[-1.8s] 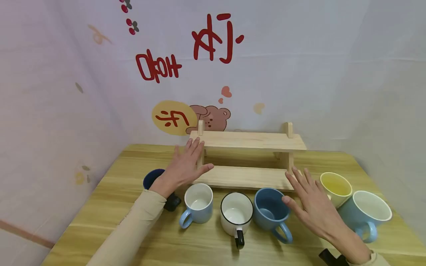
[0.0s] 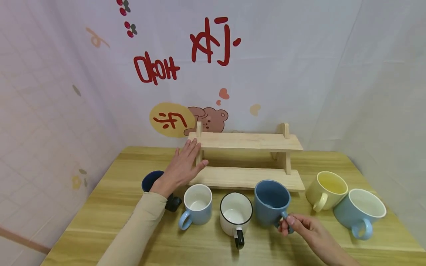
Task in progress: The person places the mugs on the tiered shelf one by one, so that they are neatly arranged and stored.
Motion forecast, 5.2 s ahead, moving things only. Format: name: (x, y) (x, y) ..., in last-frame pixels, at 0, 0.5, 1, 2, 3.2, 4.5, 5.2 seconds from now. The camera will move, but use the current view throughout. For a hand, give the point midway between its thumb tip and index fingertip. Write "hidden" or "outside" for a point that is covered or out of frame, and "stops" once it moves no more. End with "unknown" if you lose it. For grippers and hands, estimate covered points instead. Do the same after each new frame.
large slate blue mug: (272, 203) (279, 182) (283, 165) (285, 138) (280, 129) stops
right hand: (288, 226) (296, 211) (298, 192) (294, 155) (285, 139) (278, 143) (290, 160)

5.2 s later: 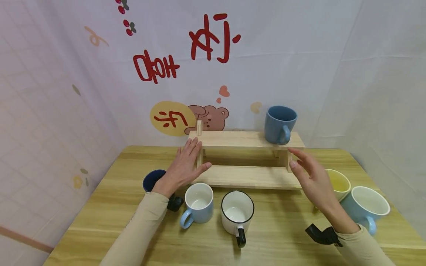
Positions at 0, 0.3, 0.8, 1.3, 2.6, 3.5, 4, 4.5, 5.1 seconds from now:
white mug with black rim and handle: (237, 214) (237, 214) (237, 214) (237, 214) (247, 203) (258, 150) (255, 137) (253, 130) (250, 126)
right hand: (292, 157) (283, 181) (266, 223) (245, 243) (260, 229) (267, 170) (261, 152) (255, 142) (251, 135)

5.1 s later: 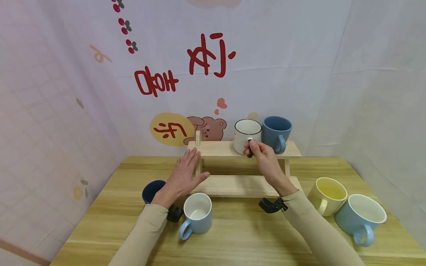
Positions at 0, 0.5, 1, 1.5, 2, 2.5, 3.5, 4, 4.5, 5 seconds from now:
small light blue mug with white inside: (198, 213) (198, 213) (198, 213) (198, 213) (198, 213) (198, 213) (198, 197) (203, 171) (212, 149) (216, 136)
right hand: (248, 145) (248, 146) (257, 173) (266, 200) (269, 204) stops

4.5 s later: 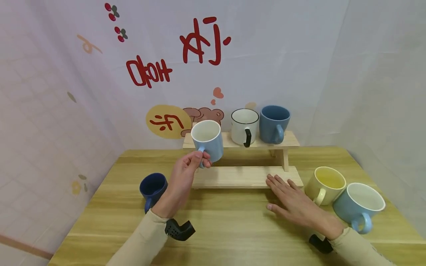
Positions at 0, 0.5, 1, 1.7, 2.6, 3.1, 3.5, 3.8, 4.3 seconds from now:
small light blue mug with white inside: (208, 140) (212, 126) stops
left hand: (205, 157) (212, 139) (214, 135) (216, 136) (208, 156) (186, 176) (159, 190) (145, 197) (137, 201)

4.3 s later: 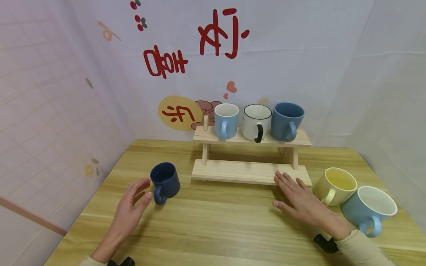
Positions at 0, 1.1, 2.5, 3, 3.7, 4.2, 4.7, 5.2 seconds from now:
dark navy mug: (165, 180) (166, 180) (182, 165) (194, 161) (213, 161) (217, 161) (220, 160) (220, 159)
left hand: (148, 188) (160, 194) (174, 185) (188, 180) (209, 177) (217, 178) (220, 176) (220, 173)

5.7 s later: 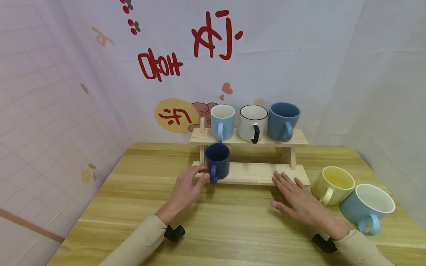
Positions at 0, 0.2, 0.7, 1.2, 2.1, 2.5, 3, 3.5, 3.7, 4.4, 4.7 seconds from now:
pale yellow mug: (333, 185) (333, 185) (333, 185) (333, 185) (333, 185) (333, 185) (330, 184) (331, 178) (337, 173) (275, 173) (259, 169)
left hand: (209, 173) (202, 176) (198, 183) (199, 182) (199, 181) (198, 181) (198, 180) (198, 171) stops
right hand: (274, 192) (274, 192) (274, 191) (321, 190) (335, 202) (327, 195) (326, 196) (334, 195) (339, 196) (283, 195) (263, 188)

